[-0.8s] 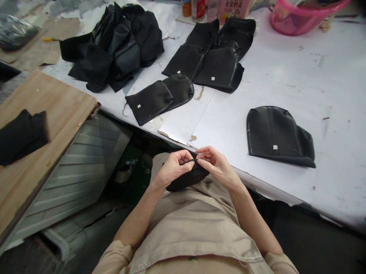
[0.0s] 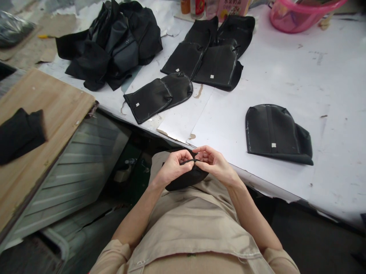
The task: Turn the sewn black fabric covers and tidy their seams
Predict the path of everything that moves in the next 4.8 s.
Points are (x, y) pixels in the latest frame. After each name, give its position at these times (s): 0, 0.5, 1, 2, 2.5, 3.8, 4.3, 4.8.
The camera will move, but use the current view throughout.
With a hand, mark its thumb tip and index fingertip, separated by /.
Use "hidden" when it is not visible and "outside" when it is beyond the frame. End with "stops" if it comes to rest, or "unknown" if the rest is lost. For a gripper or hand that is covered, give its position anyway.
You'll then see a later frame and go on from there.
left hand: (194, 162)/(190, 164) (196, 163)/(193, 165) (197, 162)/(193, 166) (198, 166)/(192, 165) (199, 165)/(193, 163) (195, 161)/(190, 165) (180, 156)/(178, 161) (179, 159)/(175, 164)
right hand: (197, 163)/(194, 153) (200, 165)/(196, 156) (200, 165)/(200, 162) (200, 163)/(202, 166) stops

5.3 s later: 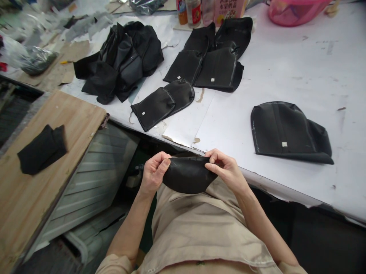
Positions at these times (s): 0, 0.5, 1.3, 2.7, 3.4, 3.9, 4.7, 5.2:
black fabric cover: (188, 174) (189, 174) (189, 172) (195, 167) (190, 168) (189, 173) stops
left hand: (169, 159)/(166, 168) (167, 160)/(166, 168) (166, 160)/(167, 166) (197, 167)/(192, 162) (191, 154)/(187, 162) (190, 156)/(191, 160) (191, 159)/(186, 163) (192, 160)/(187, 163)
right hand: (206, 164)/(213, 168) (207, 160)/(213, 165) (205, 160)/(214, 164) (194, 161)/(201, 164) (199, 159)/(204, 163) (194, 157)/(200, 162) (193, 166)/(193, 168) (194, 166)/(194, 168)

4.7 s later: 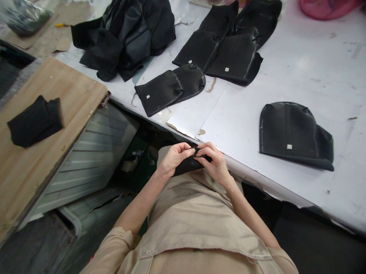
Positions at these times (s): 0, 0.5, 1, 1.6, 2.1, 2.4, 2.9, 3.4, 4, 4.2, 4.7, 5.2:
black fabric cover: (189, 163) (189, 163) (196, 164) (200, 166) (201, 166) (198, 165) (199, 164) (198, 164) (191, 161) stops
left hand: (196, 150)/(190, 153) (196, 151)/(191, 153) (197, 155)/(194, 157) (200, 159)/(197, 161) (202, 159)/(198, 161) (201, 157)/(197, 159) (204, 156)/(199, 159) (203, 160)/(198, 162) (185, 148)/(181, 156) (185, 149)/(180, 157) (178, 150)/(177, 157) (174, 145)/(172, 154)
right hand: (196, 157)/(196, 159) (197, 157)/(197, 159) (199, 154)/(200, 150) (202, 157)/(202, 149) (202, 157)/(203, 152) (203, 163)/(203, 157) (205, 155)/(207, 157) (203, 156)/(206, 159) (202, 157)/(207, 161) (202, 157)/(207, 161) (202, 160)/(209, 161) (205, 155)/(210, 159)

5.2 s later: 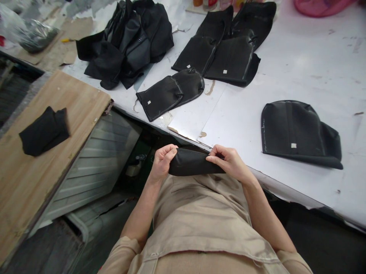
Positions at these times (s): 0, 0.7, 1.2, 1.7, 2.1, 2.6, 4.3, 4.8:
black fabric cover: (192, 163) (196, 165) (197, 166) (200, 167) (199, 165) (198, 168) (221, 126) (219, 127)
left hand: (176, 149)/(175, 158) (186, 157)/(182, 161) (178, 148)/(174, 157) (179, 147)/(176, 156) (180, 148)/(175, 158) (176, 145)/(180, 153) (209, 109)/(209, 104) unknown
right hand: (207, 157)/(212, 161) (208, 156)/(214, 161) (224, 147)/(223, 153) (226, 143)/(224, 152) (226, 141)/(227, 154) (227, 140)/(230, 153) (292, 89)/(284, 96) outside

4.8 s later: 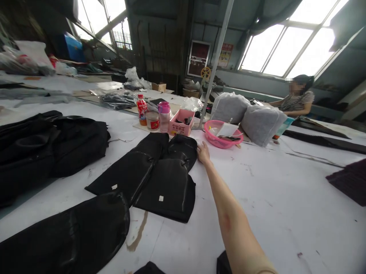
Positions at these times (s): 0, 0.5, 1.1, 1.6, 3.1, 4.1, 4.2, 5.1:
white wiping cloth: hidden (221, 162) outside outside outside outside outside outside
right hand: (199, 141)/(201, 138) (229, 164)/(221, 168) outside outside outside outside outside outside

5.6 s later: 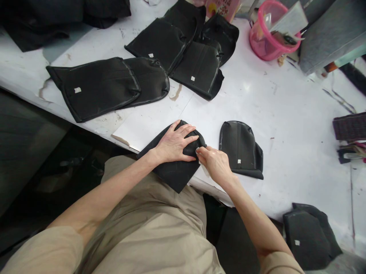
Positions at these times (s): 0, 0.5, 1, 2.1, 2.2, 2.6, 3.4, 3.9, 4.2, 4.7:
black fabric cover: (174, 164) (175, 164) (175, 165) (174, 164) (174, 164) (175, 163) (179, 164) (178, 166) (176, 161) (183, 139)
white wiping cloth: (203, 167) (201, 163) (200, 158) (200, 159) (201, 160) (213, 155) (208, 192) (210, 183) (208, 181) (208, 180)
left hand: (194, 157)/(199, 138) (194, 157)/(199, 138) (194, 156)/(199, 138) (195, 157)/(199, 137) (195, 157)/(199, 138) (195, 157)/(199, 137) (189, 167)/(197, 152) (185, 163)/(194, 149) (157, 169)/(148, 151) (171, 127)/(174, 119)
right hand: (200, 154)/(199, 155) (197, 153)/(196, 150) (198, 149)/(197, 147) (199, 145)/(198, 145) (198, 147)/(197, 146) (206, 144)/(204, 141) (204, 178)/(204, 176) (206, 172)/(203, 171) (205, 171)/(204, 170) (204, 169)/(205, 163)

